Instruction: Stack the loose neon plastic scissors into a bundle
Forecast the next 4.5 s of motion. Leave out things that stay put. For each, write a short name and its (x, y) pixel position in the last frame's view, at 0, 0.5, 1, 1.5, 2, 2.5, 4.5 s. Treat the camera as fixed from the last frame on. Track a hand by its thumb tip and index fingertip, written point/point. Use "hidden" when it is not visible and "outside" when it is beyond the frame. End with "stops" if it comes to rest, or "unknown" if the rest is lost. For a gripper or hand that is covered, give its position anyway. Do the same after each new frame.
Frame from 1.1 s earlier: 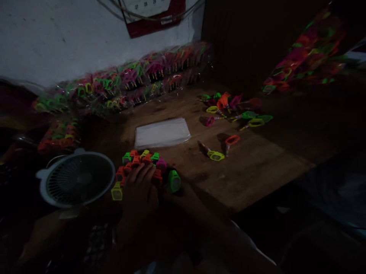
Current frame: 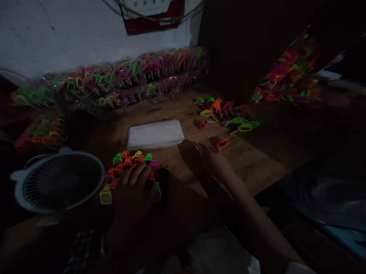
yellow plastic toy scissors: (201, 168) (194, 179) (168, 167) (168, 169) (162, 174) stops
orange plastic toy scissors: (224, 144) (224, 144) (224, 144) (224, 144) (224, 144) (200, 148) (155, 192)
pink plastic toy scissors: (203, 125) (203, 125) (203, 125) (203, 125) (203, 125) (203, 125) (195, 145)
left hand: (154, 183)/(150, 168) (153, 183)/(150, 169) (152, 183)/(151, 168) (151, 184)/(150, 169) (161, 182)/(162, 165) (158, 181)/(163, 166) (151, 174)/(154, 159)
right hand: (202, 154)/(199, 145) (199, 170)/(189, 168) (160, 180)/(160, 173) (158, 181)/(158, 177) (164, 176)/(159, 171) (193, 161)/(193, 157) (186, 147)/(186, 149)

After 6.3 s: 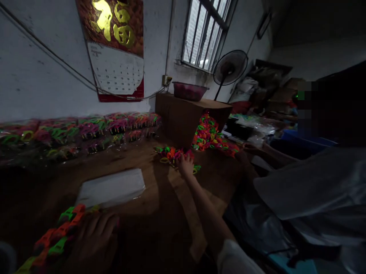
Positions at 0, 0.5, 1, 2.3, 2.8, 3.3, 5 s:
green plastic toy scissors: hidden (165, 200) (152, 208) (121, 223) (116, 215) stops
green plastic toy scissors: hidden (169, 195) (164, 200) (164, 200) (147, 214) (129, 243) (110, 236)
yellow plastic toy scissors: hidden hidden hidden (178, 197) (178, 197) (178, 197) (144, 219)
left hand: (110, 238)/(120, 225) (110, 239)/(118, 219) (86, 242)/(96, 228) (98, 250)/(109, 235) (99, 245)/(110, 220) (99, 257)/(109, 241) (101, 244)/(109, 223)

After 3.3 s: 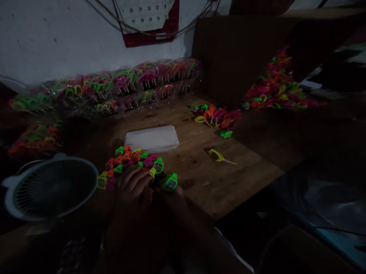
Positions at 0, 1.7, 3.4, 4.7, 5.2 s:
green plastic toy scissors: (170, 182) (154, 173) (154, 173) (154, 173) hidden
yellow plastic toy scissors: (217, 155) (182, 167) (155, 182) (155, 182) hidden
green plastic toy scissors: (226, 134) (226, 134) (226, 134) (167, 176) hidden
left hand: (146, 184)/(152, 176) (146, 177)/(150, 164) (156, 179)/(153, 163) (154, 188)/(153, 174) (160, 189)/(171, 169)
right hand: (159, 186)/(158, 186) (181, 179)/(179, 176) unknown

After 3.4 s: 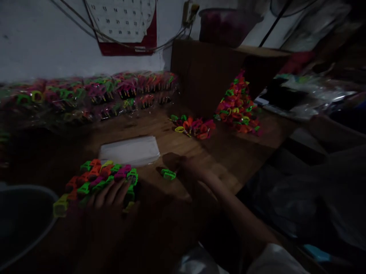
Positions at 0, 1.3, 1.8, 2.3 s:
green plastic toy scissors: (168, 174) (144, 192) hidden hidden
bunch of neon toy scissors: (192, 126) (192, 126) (192, 126) (180, 128)
left hand: (132, 200)/(129, 181) (129, 211)/(128, 194) (137, 211)/(149, 187) unknown

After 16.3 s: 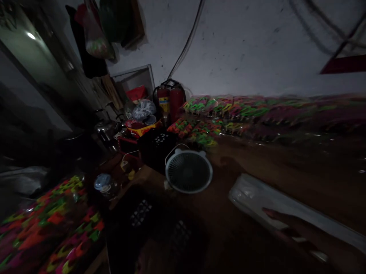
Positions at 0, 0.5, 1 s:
right hand: (261, 220)/(249, 202) outside outside

